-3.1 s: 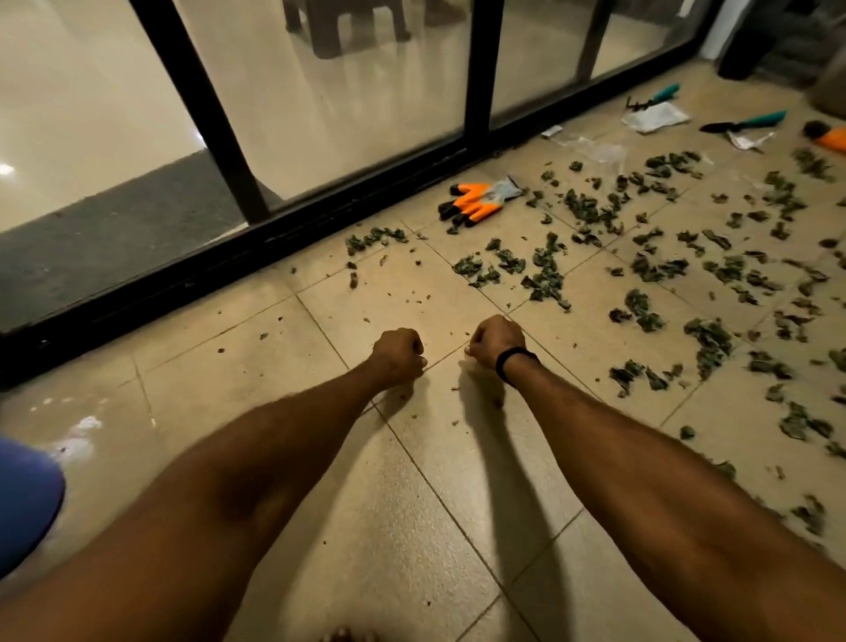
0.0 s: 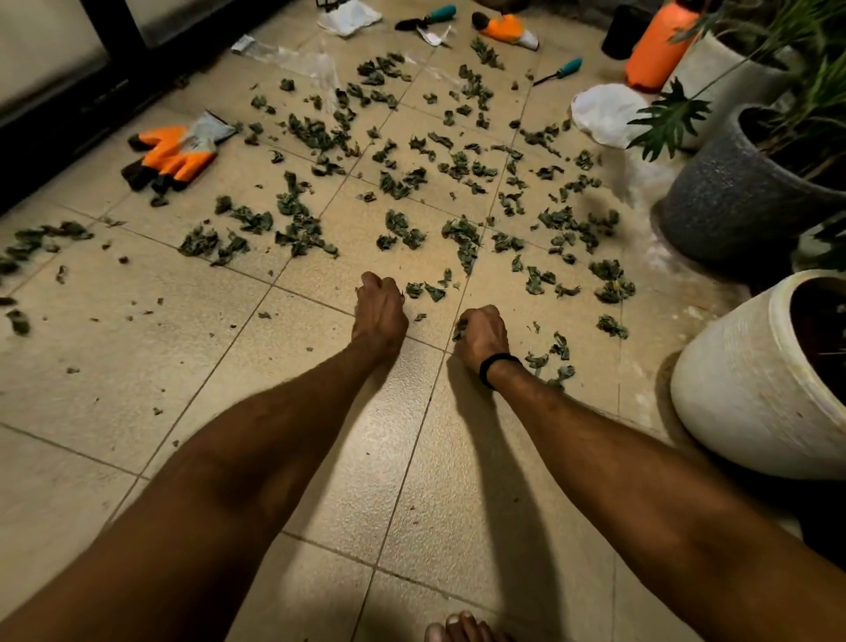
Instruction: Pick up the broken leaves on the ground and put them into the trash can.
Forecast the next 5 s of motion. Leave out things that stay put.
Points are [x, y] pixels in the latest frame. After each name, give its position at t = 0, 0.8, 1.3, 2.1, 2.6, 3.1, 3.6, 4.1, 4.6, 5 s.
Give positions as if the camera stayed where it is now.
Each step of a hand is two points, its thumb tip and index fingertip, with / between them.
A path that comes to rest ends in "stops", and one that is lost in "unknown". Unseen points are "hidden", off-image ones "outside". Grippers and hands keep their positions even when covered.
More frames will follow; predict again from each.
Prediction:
small bunch of green leaf pieces: [426, 289] [395, 308] [278, 266] outside hidden hidden hidden hidden hidden hidden
small bunch of green leaf pieces: [460, 327] [424, 286] [369, 284] hidden hidden hidden hidden hidden hidden hidden
left hand: [394, 307]/[391, 292] [381, 309]/[392, 310] [271, 271]/[274, 268] unknown
right hand: [462, 338]/[467, 327] [429, 289]/[431, 285] [365, 289]/[376, 290] unknown

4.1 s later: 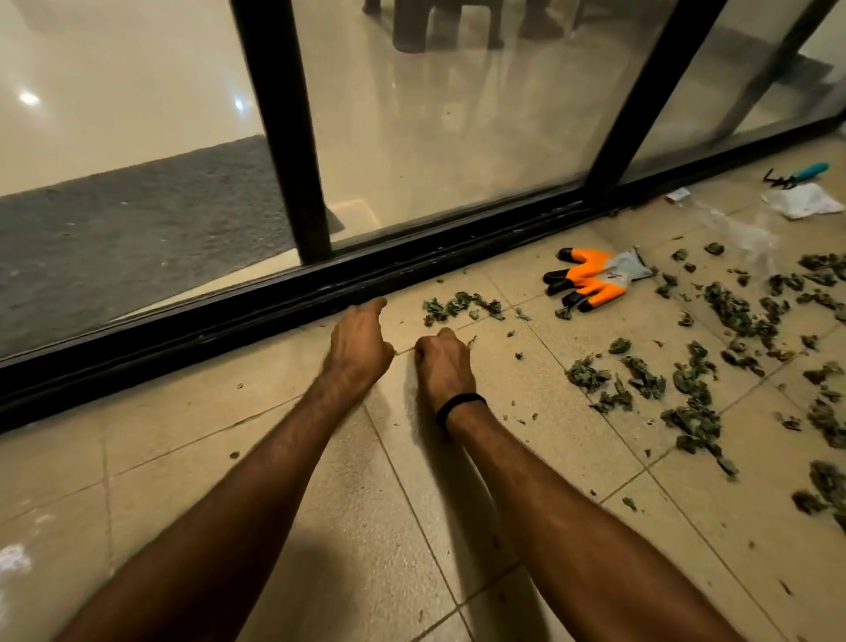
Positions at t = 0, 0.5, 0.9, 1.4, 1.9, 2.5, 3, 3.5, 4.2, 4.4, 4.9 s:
cluster of crumpled green leaves: [460, 307] [460, 307] [468, 302] [466, 311] [374, 315] [53, 329] outside hidden hidden hidden hidden
left hand: [375, 342]/[379, 297] [438, 325]/[440, 319] [440, 318]/[459, 280] [465, 318]/[464, 304] [416, 329]/[420, 328] outside outside outside [234, 465]/[220, 436] [237, 463]/[234, 444] [258, 406]/[263, 387]
right hand: [422, 355]/[421, 351] [500, 309]/[504, 311] [483, 305]/[486, 299] [474, 306]/[471, 297] [467, 329]/[467, 329] [20, 325]/[36, 315] outside outside [290, 444]/[294, 433] [322, 415]/[324, 420] [337, 412]/[329, 415]

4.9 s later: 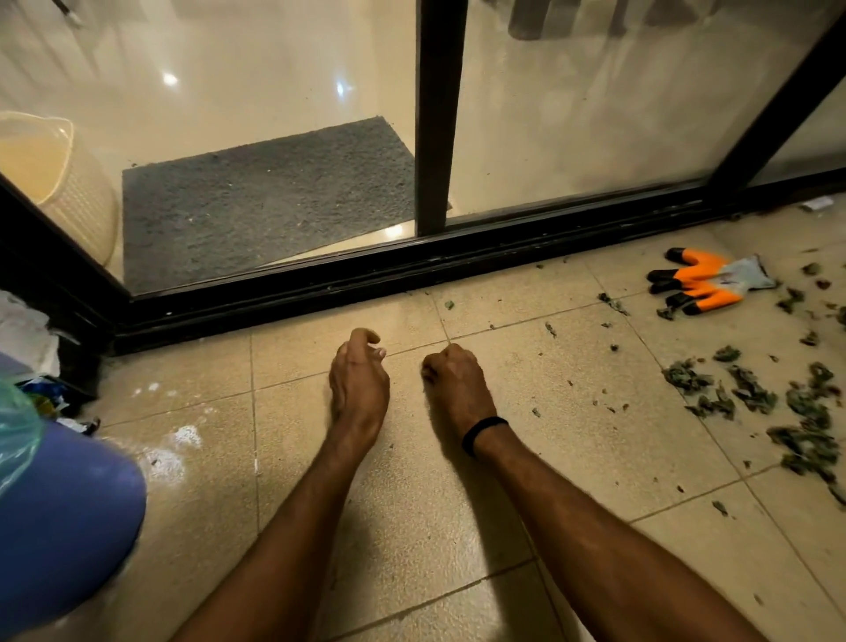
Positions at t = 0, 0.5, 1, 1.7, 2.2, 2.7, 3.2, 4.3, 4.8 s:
pinch of tiny leaf scraps: [612, 303] [612, 303] [614, 302] [593, 329] [550, 330] [614, 345] hidden hidden hidden
left hand: [374, 351]/[380, 336] [444, 307]/[449, 316] [470, 318]/[474, 318] [496, 324]/[495, 309] [505, 328]/[513, 324] [552, 339]/[558, 316] [528, 344]/[537, 333] outside outside
right hand: [437, 369]/[428, 371] [537, 331]/[535, 334] [622, 307]/[626, 293] [647, 331]/[645, 315] [571, 337]/[562, 338] [625, 341]/[611, 337] [584, 346]/[574, 353] outside outside

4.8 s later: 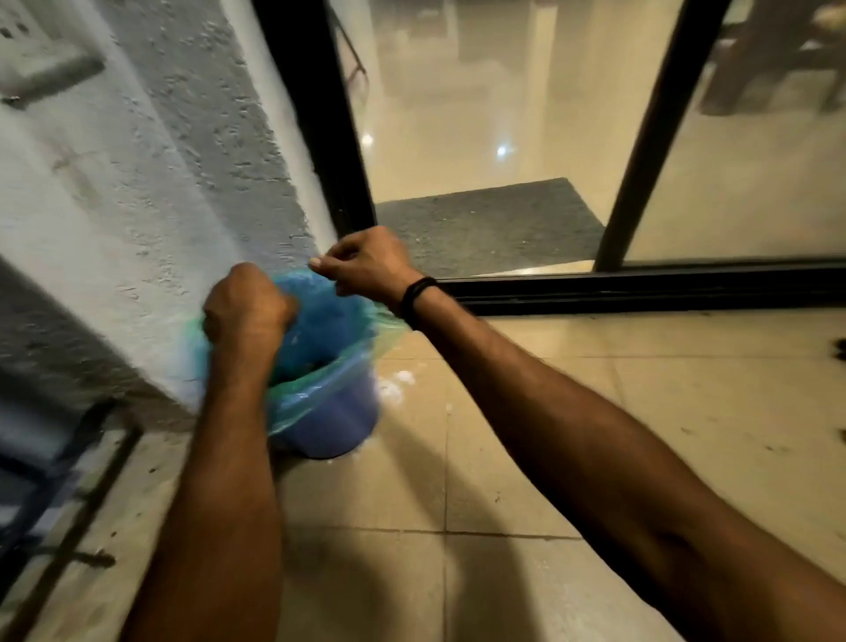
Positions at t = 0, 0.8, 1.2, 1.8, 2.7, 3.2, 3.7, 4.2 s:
left hand: [288, 310]/[269, 308] [651, 397]/[646, 385] [650, 408]/[653, 400] [688, 419]/[687, 404] [688, 445]/[690, 431] [666, 409]/[663, 393] [467, 240]/[466, 236] [258, 277]/[260, 281]
right hand: [323, 262]/[334, 273] [721, 434]/[726, 430] [690, 434]/[688, 432] [814, 467]/[799, 456] [725, 532]/[710, 523] [745, 494]/[745, 494] [481, 285]/[477, 281] [293, 305]/[298, 299]

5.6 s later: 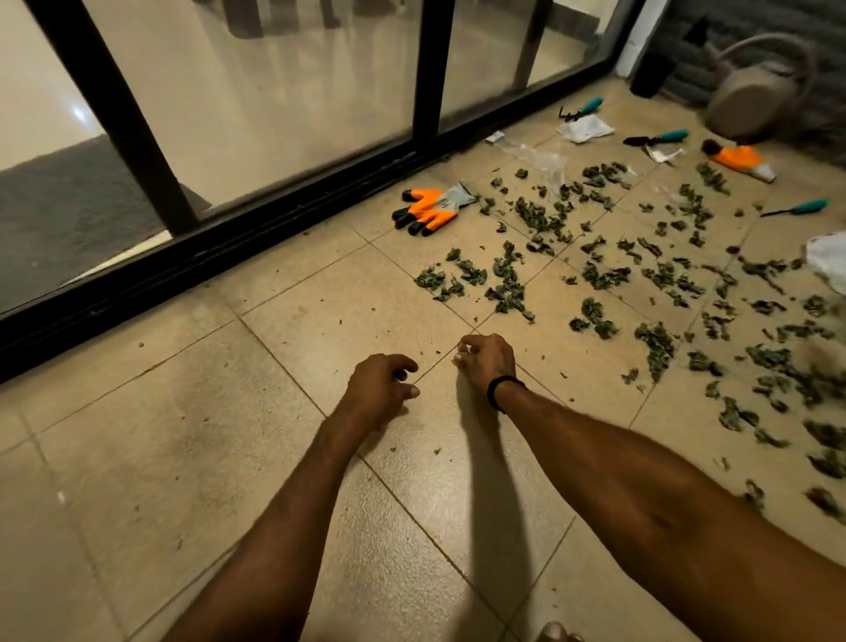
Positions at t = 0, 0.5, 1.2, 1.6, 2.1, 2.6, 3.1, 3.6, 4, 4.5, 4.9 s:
left hand: [415, 395]/[414, 372] [440, 452]/[439, 443] [357, 375]/[361, 375] [149, 303]/[157, 306] outside outside [329, 265]/[315, 265] [461, 279]/[453, 270] [522, 305]/[506, 285] [472, 283]/[473, 283] [473, 283]/[476, 254]
right hand: [466, 353]/[465, 351] [474, 343]/[475, 342] [452, 346]/[448, 346] [256, 299]/[254, 309] outside outside [437, 276]/[435, 280] [523, 321]/[534, 311] [543, 294]/[543, 285] [523, 290]/[521, 286] [515, 279]/[509, 276]

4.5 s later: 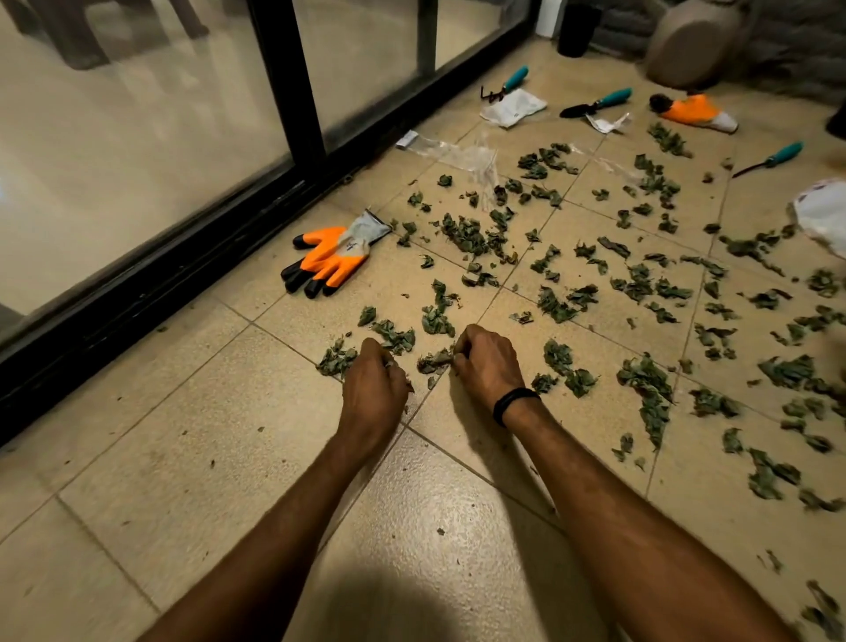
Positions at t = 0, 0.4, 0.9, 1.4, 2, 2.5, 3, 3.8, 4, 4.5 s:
handful of dried green leaves: [364, 344] [362, 347] [356, 341] [344, 360] [339, 360] [353, 366] [345, 331] hidden hidden hidden
handful of dried green leaves: [438, 331] [435, 330] [429, 339] [430, 318] [400, 330] [393, 322] [396, 323] [424, 306] [395, 315] [293, 346]
left hand: [389, 365]/[390, 365] [393, 360]/[391, 318] [377, 335]/[383, 325] [416, 386]/[390, 375] [318, 383]/[318, 342] [373, 371]/[348, 363] [335, 341]/[336, 336] [368, 326]/[361, 340] [356, 336]/[350, 353] [123, 357]/[159, 383]
right hand: [462, 353]/[459, 346] [450, 337]/[443, 333] [430, 348]/[427, 329] [438, 322]/[429, 300] [413, 339]/[400, 328] [402, 324]/[395, 314] [394, 324]/[393, 324] [406, 311]/[426, 304] [427, 315]/[435, 312] [261, 336]/[263, 343]

